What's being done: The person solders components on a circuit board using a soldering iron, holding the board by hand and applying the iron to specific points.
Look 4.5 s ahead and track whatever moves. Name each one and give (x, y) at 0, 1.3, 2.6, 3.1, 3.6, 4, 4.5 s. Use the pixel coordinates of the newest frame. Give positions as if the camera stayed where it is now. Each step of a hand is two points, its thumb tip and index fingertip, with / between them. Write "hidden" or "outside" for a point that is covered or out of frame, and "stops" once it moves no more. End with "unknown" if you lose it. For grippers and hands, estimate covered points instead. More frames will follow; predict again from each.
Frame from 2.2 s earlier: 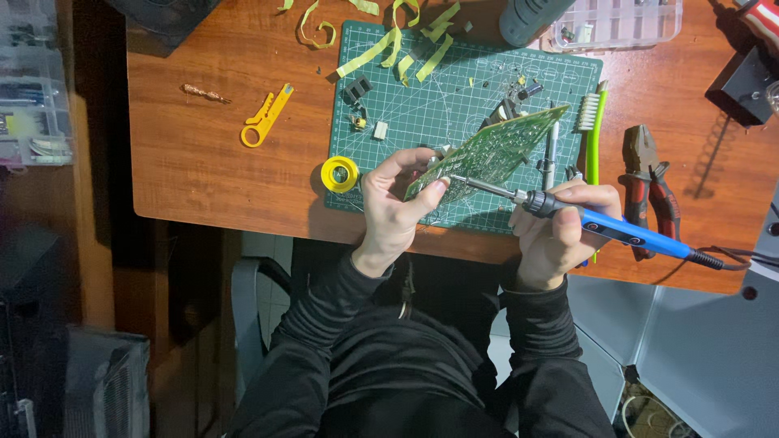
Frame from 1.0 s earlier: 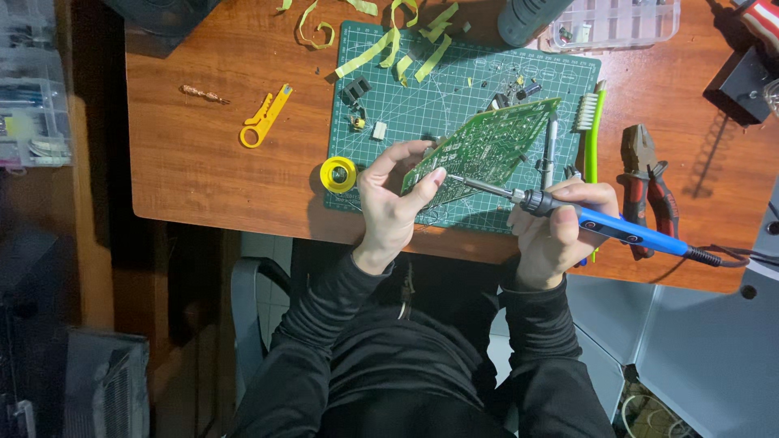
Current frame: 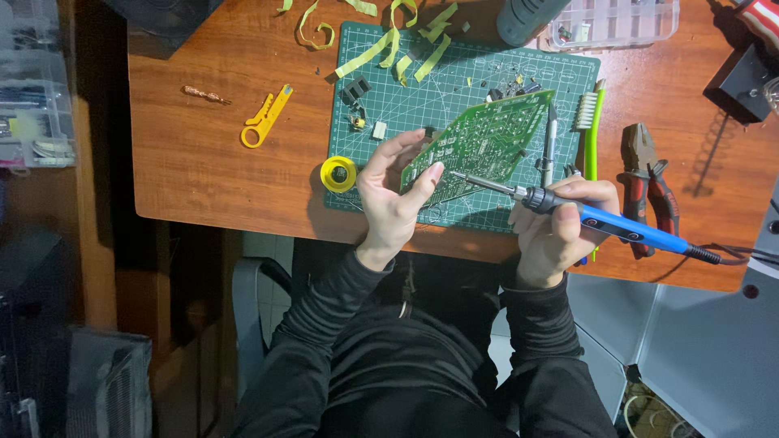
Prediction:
left hand: (445, 168)/(425, 133) (442, 172)/(410, 121) (445, 173)/(421, 126) (434, 171)/(426, 153) stops

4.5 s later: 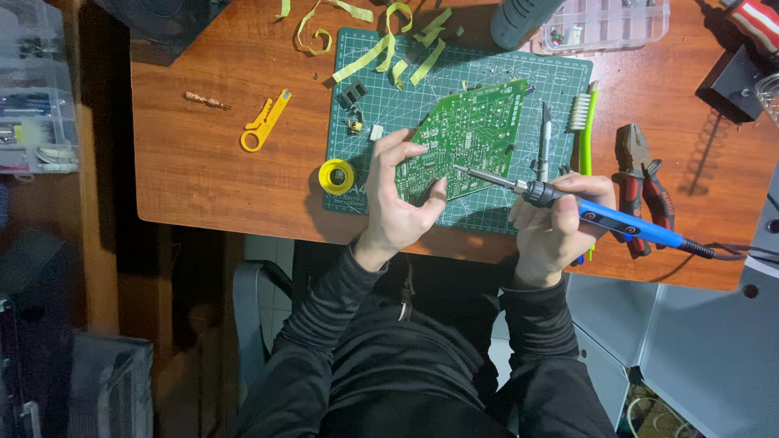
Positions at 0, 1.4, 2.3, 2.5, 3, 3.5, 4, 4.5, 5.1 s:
left hand: (438, 181)/(422, 150) (450, 176)/(425, 164) (438, 169)/(426, 169) (448, 177)/(423, 171) (442, 170)/(425, 170) (451, 176)/(424, 162) (443, 165)/(421, 133) (439, 163)/(422, 121) (434, 165)/(409, 164)
right hand: (561, 198)/(561, 196) (558, 193)/(552, 186) (554, 195)/(552, 190) (555, 195)/(549, 191) (558, 194)/(554, 189) (566, 189)/(564, 178) stops

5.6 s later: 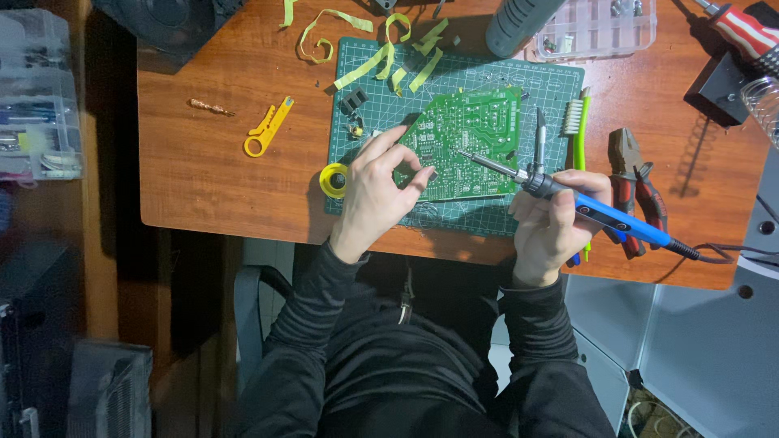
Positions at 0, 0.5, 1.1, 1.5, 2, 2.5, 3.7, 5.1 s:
left hand: (430, 168)/(415, 171) (434, 164)/(422, 166) (433, 157)/(409, 143) (439, 167)/(415, 163) (433, 169)/(419, 174) (428, 173)/(418, 180) (427, 175)/(418, 184) (431, 163)/(418, 168)

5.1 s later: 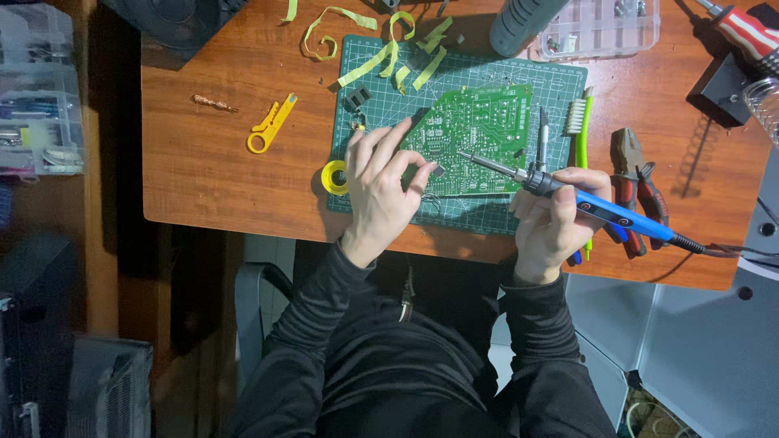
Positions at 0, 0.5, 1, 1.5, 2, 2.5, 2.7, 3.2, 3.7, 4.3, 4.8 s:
blue soldering iron: (579, 200) (578, 198) (587, 190) (567, 186) (558, 190) (547, 188) (542, 188) (532, 187) (541, 182) (549, 184) (541, 184)
right hand: (564, 187)/(557, 179) (560, 182)/(554, 178) (566, 174)/(567, 166) (535, 171)/(541, 164) (527, 171)/(531, 164) (508, 169)/(516, 164) (503, 166)/(510, 161) (493, 167)/(502, 158) (500, 161)/(508, 152) (509, 165)/(514, 155) (501, 162)/(509, 155)

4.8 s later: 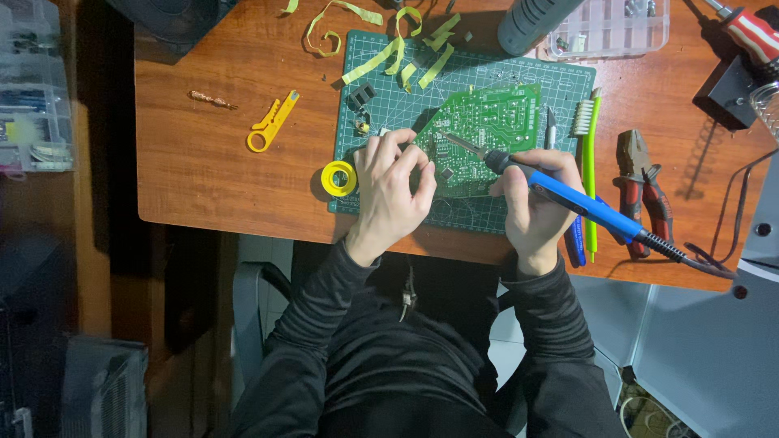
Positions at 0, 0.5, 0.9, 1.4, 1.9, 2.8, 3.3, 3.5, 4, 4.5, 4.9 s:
blue soldering iron: (550, 187) (546, 191) (545, 191) (542, 193) (570, 176) (572, 160) (568, 159) (568, 161) (567, 165) (562, 172) (566, 177)
right hand: (510, 165)/(517, 157) (508, 165)/(515, 159) (506, 164)/(513, 159) (504, 167)/(511, 164) (536, 159)/(534, 152) (524, 147)/(524, 143) (521, 147)/(520, 143) (521, 147)/(520, 143) (518, 149)/(518, 143) (512, 156)/(515, 150) (517, 158)/(522, 153)

